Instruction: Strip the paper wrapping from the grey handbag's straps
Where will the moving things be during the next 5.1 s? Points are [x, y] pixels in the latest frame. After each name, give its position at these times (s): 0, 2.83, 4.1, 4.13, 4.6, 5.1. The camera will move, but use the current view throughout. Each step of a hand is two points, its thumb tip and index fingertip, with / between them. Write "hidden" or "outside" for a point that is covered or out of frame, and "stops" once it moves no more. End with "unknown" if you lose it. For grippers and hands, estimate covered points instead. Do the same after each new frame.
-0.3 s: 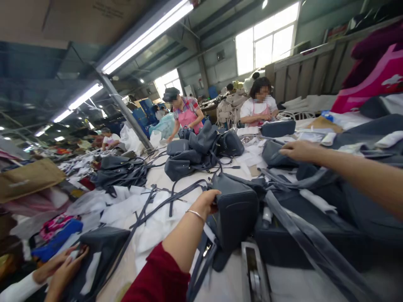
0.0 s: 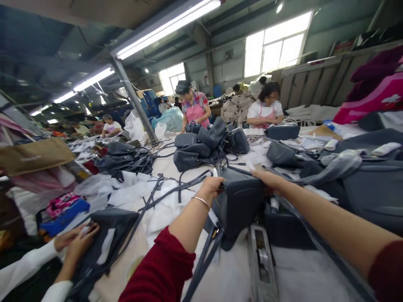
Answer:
grey handbag with long straps: [240, 204] [127, 300] outside outside outside outside
right hand: [250, 169]/[250, 177] [74, 238]/[56, 247] outside outside outside unknown

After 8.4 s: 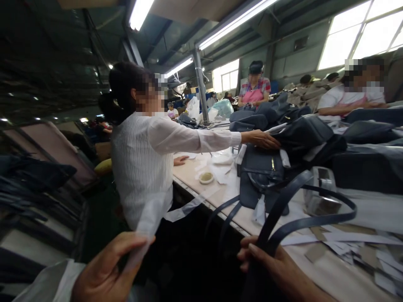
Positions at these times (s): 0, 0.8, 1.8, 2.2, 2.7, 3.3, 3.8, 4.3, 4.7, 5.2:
grey handbag with long straps: [261, 174] [256, 182] [259, 176] [260, 174] [262, 176] [262, 177] [264, 178] stops
translucent white strap wrapper: hidden [231, 268] [242, 235] [245, 225] [240, 253] [241, 262] [247, 265] [248, 279] [241, 269] [265, 240]
right hand: [251, 242]/[244, 244] [256, 232]/[254, 239] unknown

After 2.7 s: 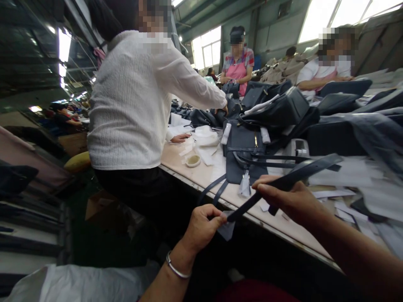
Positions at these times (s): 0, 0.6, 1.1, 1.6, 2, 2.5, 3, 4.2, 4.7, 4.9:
translucent white strap wrapper: [227, 227] [228, 235] [234, 237] [235, 248] [228, 241] [249, 212] [252, 217] [240, 217] [232, 222] [230, 227]
translucent white strap wrapper: hidden hidden hidden hidden hidden hidden hidden [214, 167] [204, 189] [180, 222]
left hand: [227, 217]/[224, 222] [230, 224]/[227, 228] [236, 224]/[234, 228] [242, 223]/[241, 228] [240, 213]/[240, 219] [247, 212]/[244, 208] [254, 224]/[254, 236] [210, 167]/[211, 170] [195, 192]/[196, 201] [156, 223]/[168, 224]
right hand: [256, 188]/[253, 190] [256, 185]/[254, 187] [245, 202]/[244, 206] [251, 191]/[245, 200] [256, 203]/[243, 213] [257, 204]/[246, 204] [263, 207]/[247, 216] [252, 207]/[256, 220] [243, 219]/[245, 224] [241, 225]/[243, 229]

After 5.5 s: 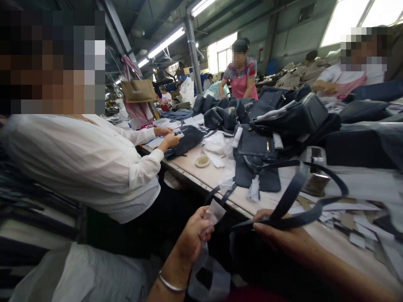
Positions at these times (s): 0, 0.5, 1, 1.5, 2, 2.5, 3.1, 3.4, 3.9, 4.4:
grey handbag with long straps: [256, 159] [259, 157] [261, 158] [262, 163] [264, 163] [264, 163] [265, 164] [264, 163] [264, 164] [259, 160]
translucent white strap wrapper: [210, 228] [223, 235] [227, 246] [226, 241] [233, 221] [233, 218] [240, 223] [249, 224] [245, 217] [244, 222]
left hand: [212, 220]/[215, 213] [235, 223]/[231, 224] [238, 220]/[237, 227] [237, 220]/[237, 227] [234, 219]/[236, 226] [234, 217]/[237, 221] [243, 223]/[244, 229] [251, 225]/[253, 234] [253, 227]/[262, 224] [245, 227]/[251, 232]
right hand: [253, 223]/[255, 231] [259, 214]/[260, 219] [261, 212]/[263, 218] [262, 212]/[263, 218] [260, 211]/[263, 219] [261, 213]/[264, 220] [252, 216]/[254, 222] [261, 202]/[253, 218] [256, 208]/[241, 208] [300, 160]/[281, 161]

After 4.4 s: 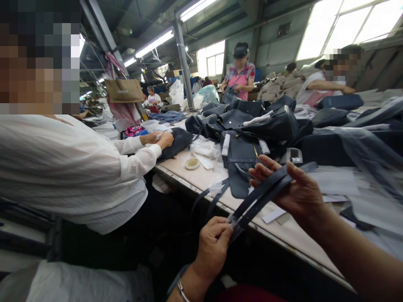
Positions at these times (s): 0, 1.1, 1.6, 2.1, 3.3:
grey handbag with long straps: [244, 162] [249, 158] [253, 158] [254, 160] [251, 158]
translucent white strap wrapper: [232, 222] [230, 223] [242, 226] [238, 222] [239, 202]
left hand: [233, 227]/[238, 231] [231, 220]/[227, 224] [242, 223]/[238, 227] [242, 220]/[235, 229] [244, 198]/[238, 205]
right hand: [279, 161]/[263, 162] [248, 179]/[238, 179] [255, 179]/[243, 180] [260, 171]/[255, 176] [251, 173]/[249, 182]

